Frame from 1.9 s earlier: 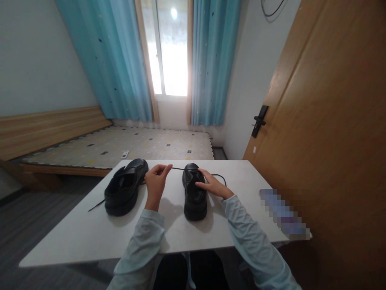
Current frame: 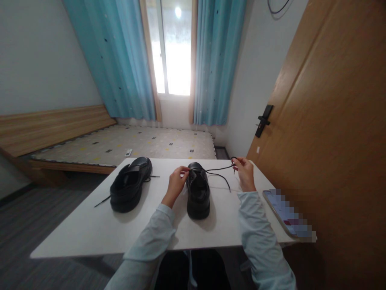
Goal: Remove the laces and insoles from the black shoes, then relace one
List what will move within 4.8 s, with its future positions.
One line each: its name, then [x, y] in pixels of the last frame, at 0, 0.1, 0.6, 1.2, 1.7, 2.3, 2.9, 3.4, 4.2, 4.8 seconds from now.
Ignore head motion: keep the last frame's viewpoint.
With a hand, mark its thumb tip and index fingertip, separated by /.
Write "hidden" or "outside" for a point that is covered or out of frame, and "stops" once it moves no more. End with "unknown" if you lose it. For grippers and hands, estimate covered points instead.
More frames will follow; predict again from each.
black shoelace: [220, 169] [218, 170] [207, 173] [192, 171] [190, 170] [187, 165] [187, 173] [184, 171] [174, 165] [175, 175]
left hand: [188, 172]/[190, 171] [188, 172]/[190, 171] [188, 172]/[189, 172] [187, 171]/[187, 172] [186, 169]/[185, 170] [182, 166]/[181, 167] [185, 176]/[187, 174] [183, 171]/[184, 172] [159, 160]/[162, 165] [175, 162]/[175, 161]
right hand: [233, 158]/[234, 159] [227, 160]/[227, 161] [203, 172]/[203, 168] [199, 177]/[200, 169] stops

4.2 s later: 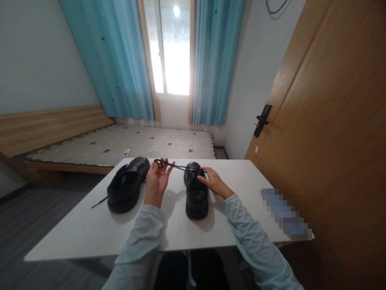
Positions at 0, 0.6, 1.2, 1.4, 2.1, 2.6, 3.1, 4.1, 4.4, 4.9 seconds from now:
black shoelace: [171, 165] [172, 175] [178, 169] [177, 165] [167, 167] [167, 171] [176, 173] [156, 171] [154, 184] [154, 184]
left hand: [156, 160]/[159, 164] [172, 162]/[172, 160] [179, 169]/[179, 172] [175, 166]/[177, 170] [156, 160]/[160, 163] [163, 160]/[166, 162] [178, 176]/[178, 173] [156, 174]/[154, 166] [170, 170]/[171, 167] [198, 186]/[198, 185]

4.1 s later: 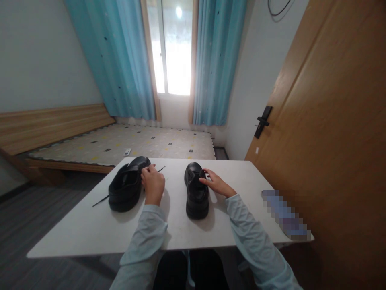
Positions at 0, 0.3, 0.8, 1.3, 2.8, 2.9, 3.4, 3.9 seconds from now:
black shoelace: [158, 171] [156, 184] stops
left hand: [158, 173]/[155, 165] [171, 170]/[172, 167] [199, 186]/[199, 185] [199, 191]/[203, 194] unknown

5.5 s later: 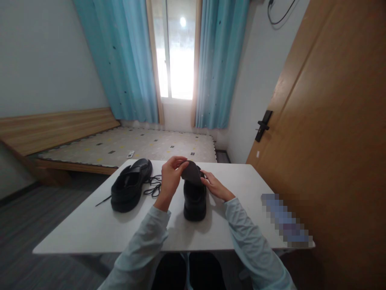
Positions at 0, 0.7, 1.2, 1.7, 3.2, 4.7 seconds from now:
black leather shoe: [195, 196] [194, 195] [194, 196] [194, 170] [194, 170] [195, 193]
gray insole: [192, 175] [191, 178] [194, 172] [184, 190] [182, 170] [158, 181]
left hand: [189, 163]/[187, 160] [178, 168]/[197, 171] [186, 168]/[194, 171] [191, 179]/[191, 179] [179, 171]/[181, 170] [164, 186]/[157, 188]
right hand: [201, 178]/[198, 171] [196, 188]/[198, 189] [200, 186]/[203, 187] [205, 197]/[203, 190] [205, 173]/[203, 174] [203, 178]/[201, 176]

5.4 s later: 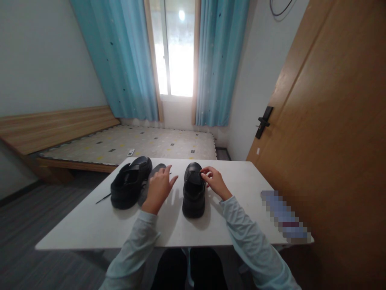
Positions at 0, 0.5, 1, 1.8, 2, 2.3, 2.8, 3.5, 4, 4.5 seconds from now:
black leather shoe: [194, 191] [194, 186] [194, 186] [180, 177] [168, 176] [155, 178] [155, 179] stops
left hand: [176, 176]/[171, 168] [203, 204]/[204, 190] [199, 205]/[202, 185] [180, 195]/[187, 184] [171, 192]/[175, 182] [158, 192]/[162, 184] [155, 194]/[158, 184] [187, 190]/[188, 186] [205, 202]/[210, 198] [204, 203]/[208, 203]
right hand: [202, 175]/[201, 173] [203, 175]/[201, 173] [204, 175]/[202, 173] [205, 176]/[202, 174] [204, 176]/[202, 175] [205, 176]/[202, 175] [204, 177]/[202, 176] [204, 178]/[202, 178] [202, 182]/[202, 184] [199, 187]/[200, 190]

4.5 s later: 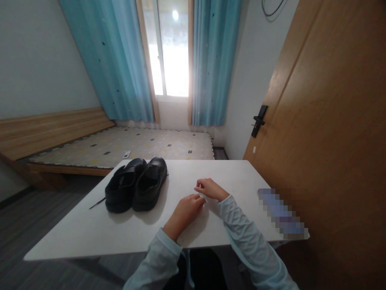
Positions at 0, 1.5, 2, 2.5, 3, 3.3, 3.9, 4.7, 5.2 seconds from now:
black leather shoe: [150, 184] [153, 180] [167, 176] [192, 180] [194, 184] [193, 184] [193, 184] [194, 188] [193, 189]
left hand: [200, 204]/[204, 204] [153, 193]/[154, 185] [173, 189]/[173, 184] [197, 196]/[199, 191] [200, 198]/[201, 192] [201, 198]/[201, 189] [202, 201]/[200, 188] [151, 198]/[148, 190] [152, 202]/[150, 195]
right hand: [195, 188]/[197, 190] [196, 189]/[196, 190] [198, 181]/[197, 180] [203, 168]/[202, 168] [200, 171]/[202, 169] [198, 172]/[200, 171] stops

